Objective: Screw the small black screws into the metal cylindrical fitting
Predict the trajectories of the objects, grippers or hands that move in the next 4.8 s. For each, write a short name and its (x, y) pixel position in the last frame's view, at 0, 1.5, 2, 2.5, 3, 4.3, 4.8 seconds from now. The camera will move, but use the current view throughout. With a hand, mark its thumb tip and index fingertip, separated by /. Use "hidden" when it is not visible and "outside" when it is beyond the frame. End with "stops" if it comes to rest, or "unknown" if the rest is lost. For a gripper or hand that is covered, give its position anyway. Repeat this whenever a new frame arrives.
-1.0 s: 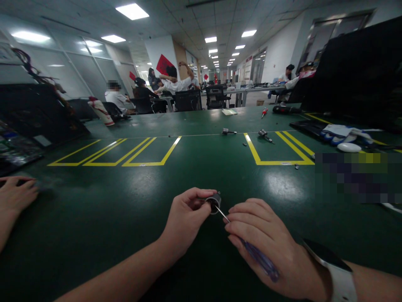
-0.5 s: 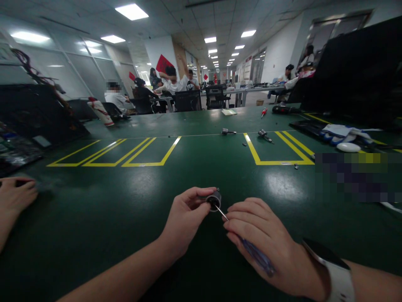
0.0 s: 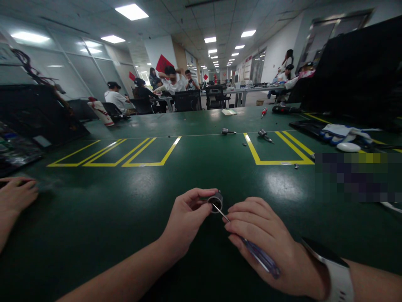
metal cylindrical fitting: (215, 201) (203, 179) (202, 180) (205, 182) (206, 182) (206, 184) (207, 185)
purple-handled screwdriver: (250, 246) (236, 190) (235, 187) (234, 189) (235, 187) stops
left hand: (217, 205)/(218, 193) (212, 180)/(206, 183) (214, 180)/(206, 184) (211, 180)/(208, 184) (212, 180)/(208, 184) (213, 185)/(209, 187) (214, 185)/(210, 187)
right hand: (236, 240)/(226, 234) (226, 186)/(221, 192) (223, 184)/(217, 189) (223, 185)/(217, 190) (224, 182)/(219, 188) (228, 180)/(223, 185) (230, 178)/(226, 184)

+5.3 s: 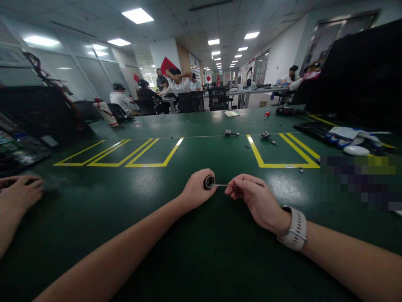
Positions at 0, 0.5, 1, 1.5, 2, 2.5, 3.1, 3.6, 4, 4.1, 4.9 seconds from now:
purple-handled screwdriver: (236, 186) (240, 190) (239, 188) (240, 190) (237, 188) (238, 187) (240, 190) (244, 189) (246, 189) (246, 189) (241, 190)
right hand: (235, 181)/(231, 186) (230, 186)/(224, 192) (228, 185)/(223, 190) (227, 186)/(221, 191) (228, 185)/(222, 189) (230, 183)/(224, 186) (229, 186)/(223, 191) (237, 186)/(235, 195) (236, 185)/(234, 194) (237, 185)/(235, 194) (230, 186)/(227, 190)

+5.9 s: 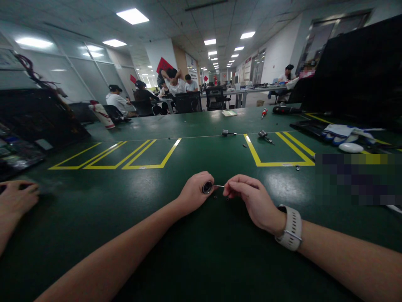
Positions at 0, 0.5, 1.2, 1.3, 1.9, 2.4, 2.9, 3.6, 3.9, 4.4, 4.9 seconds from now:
metal cylindrical fitting: (207, 188) (209, 191) (208, 190) (208, 190) (209, 190) (196, 175) (191, 184) (212, 199) (217, 207) (222, 214) (228, 224)
purple-handled screwdriver: (237, 187) (238, 187) (242, 187) (242, 187) (245, 182) (219, 202) (232, 252) (278, 221) (275, 222) (286, 258) outside
left hand: (215, 188)/(211, 190) (213, 188)/(212, 192) (217, 188)/(212, 191) (217, 190)/(213, 192) (218, 192)/(217, 192) (210, 172)/(200, 175) (208, 189)/(201, 184) (215, 206)/(217, 189) (216, 215)/(221, 196) (226, 220)/(225, 202) (236, 237)/(235, 213)
right hand: (229, 184)/(227, 190) (234, 181)/(233, 190) (234, 180)/(233, 192) (233, 179)/(232, 190) (240, 173)/(240, 183) (213, 211)/(206, 200) (236, 267)/(215, 265) (260, 195)/(277, 229) (258, 199)/(272, 233) (254, 235)/(265, 259) (257, 277)/(260, 288)

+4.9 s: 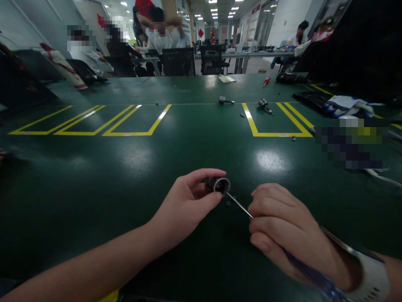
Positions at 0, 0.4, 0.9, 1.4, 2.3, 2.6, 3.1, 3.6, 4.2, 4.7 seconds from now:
metal cylindrical fitting: (220, 185) (222, 190) (219, 193) (219, 195) (220, 195) (220, 195) (220, 195) (215, 179) (218, 180) (224, 188)
purple-handled screwdriver: (286, 252) (281, 254) (276, 257) (283, 251) (274, 265) (274, 261) (272, 260) (278, 186) (284, 215) (281, 243)
small black screw: (234, 198) (234, 198) (234, 198) (234, 198) (234, 198) (234, 198) (234, 198) (234, 198) (237, 197) (223, 193)
left hand: (227, 197)/(228, 176) (228, 198)/(230, 181) (226, 195)/(230, 182) (224, 195)/(230, 185) (227, 194)/(233, 185) (227, 196)/(233, 185) (226, 196)/(233, 187) (220, 184)/(218, 168) (222, 186)/(221, 169) (228, 195)/(229, 177)
right hand: (249, 232)/(250, 240) (240, 229)/(246, 236) (237, 230)/(246, 240) (243, 226)/(246, 236) (236, 234)/(247, 246) (235, 228)/(244, 241) (238, 226)/(246, 242) (254, 173)/(261, 198) (253, 194)/(262, 218) (242, 225)/(246, 233)

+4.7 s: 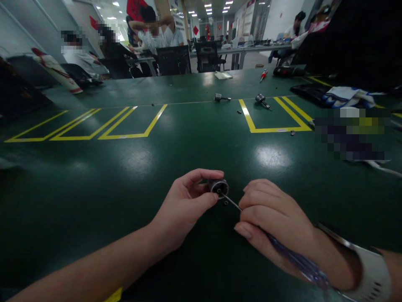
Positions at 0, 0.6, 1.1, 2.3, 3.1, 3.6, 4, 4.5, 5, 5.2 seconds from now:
metal cylindrical fitting: (219, 188) (217, 190) (215, 189) (210, 179) (220, 184) (225, 192) stops
purple-handled screwdriver: (278, 244) (276, 250) (282, 230) (272, 199) (285, 235) (284, 239) (282, 245) (278, 249) (280, 239) (280, 238)
small black screw: (225, 202) (225, 202) (225, 202) (225, 202) (223, 184) hidden hidden hidden hidden hidden
left hand: (223, 196)/(223, 176) (224, 189)/(225, 181) (221, 187)/(222, 177) (217, 182)/(211, 167) (223, 185)/(220, 175) (225, 192)/(227, 183) (222, 191)/(224, 187) (224, 193)/(225, 189) (223, 189)/(225, 182) (224, 193)/(225, 184)
right hand: (237, 226)/(242, 234) (233, 228)/(240, 236) (247, 215)/(245, 229) (240, 186)/(253, 216) (250, 214)/(245, 224) (245, 217)/(244, 228) (245, 225)/(243, 235) (238, 226)/(242, 237) (243, 219)/(242, 230) (242, 220)/(242, 232)

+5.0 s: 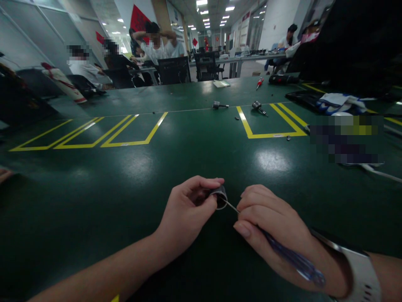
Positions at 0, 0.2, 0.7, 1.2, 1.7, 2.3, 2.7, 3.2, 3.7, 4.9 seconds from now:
metal cylindrical fitting: (219, 198) (219, 198) (219, 200) (212, 185) (200, 160) (197, 161) (195, 161) (196, 160) (195, 159) (196, 162)
purple-handled screwdriver: (273, 242) (273, 242) (269, 249) (277, 234) (252, 165) (234, 166) (229, 163) (229, 164) (226, 162) (224, 163)
left hand: (221, 195)/(222, 188) (221, 199)/(222, 190) (219, 200)/(222, 194) (218, 193)/(219, 173) (207, 168)/(204, 155) (206, 162)/(201, 163) (207, 161)/(199, 164) (205, 158)/(198, 163) (205, 158)/(198, 162) (206, 161)/(201, 166)
right hand: (238, 224)/(238, 234) (237, 224)/(238, 237) (233, 231)/(237, 240) (242, 224)/(240, 232) (237, 159)/(223, 162) (219, 166)/(218, 169) (220, 161)/(217, 166) (218, 163)/(214, 166) (220, 159)/(217, 164) (221, 159)/(218, 164)

